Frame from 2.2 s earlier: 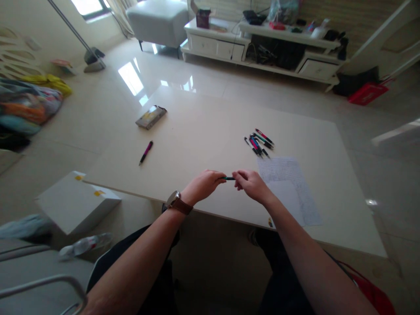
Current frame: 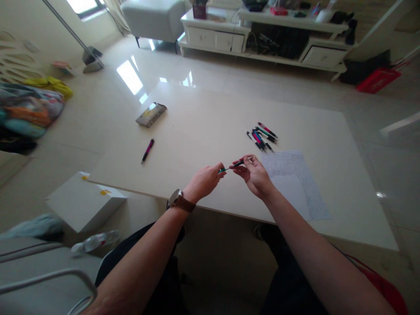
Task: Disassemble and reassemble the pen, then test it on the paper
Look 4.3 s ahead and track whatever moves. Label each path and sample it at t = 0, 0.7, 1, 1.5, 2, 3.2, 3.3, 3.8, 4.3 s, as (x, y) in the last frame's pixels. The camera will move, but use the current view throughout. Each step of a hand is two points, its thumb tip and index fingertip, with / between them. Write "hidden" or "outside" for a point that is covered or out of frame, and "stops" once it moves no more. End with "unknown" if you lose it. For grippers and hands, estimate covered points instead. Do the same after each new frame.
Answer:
green pen barrel: (222, 170) (213, 178) (213, 179) (213, 179) (214, 177) (205, 173) (204, 171) hidden hidden
left hand: (225, 173)/(224, 174) (215, 181)/(213, 180) (214, 182)/(213, 180) (214, 183)/(213, 179) (214, 178)/(213, 178) (198, 175)/(203, 173) (198, 176)/(203, 172) (224, 179)/(225, 180) (221, 179)/(223, 181)
right hand: (245, 155)/(245, 161) (240, 162)/(239, 166) (237, 162)/(237, 166) (235, 164)/(234, 166) (239, 162)/(237, 165) (240, 163)/(239, 166) (240, 163)/(239, 166) (239, 163)/(237, 167) (245, 162)/(243, 165)

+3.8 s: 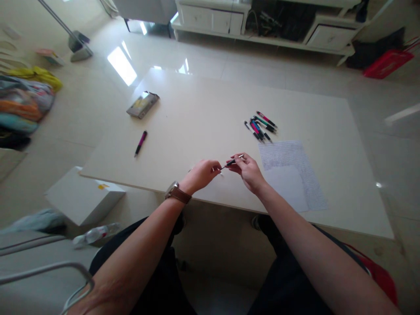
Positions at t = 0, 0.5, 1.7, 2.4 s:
black pen grip section: (231, 163) (239, 161) (233, 172) (230, 165)
thin pen ink refill: (223, 167) (226, 164) (214, 167) (209, 163)
left hand: (220, 171)/(221, 172) (217, 171)/(219, 173) (203, 174)/(205, 173) (200, 173)/(201, 173)
right hand: (235, 154)/(234, 158) (241, 153)/(240, 157) (229, 163)/(230, 167) (230, 159)/(237, 162)

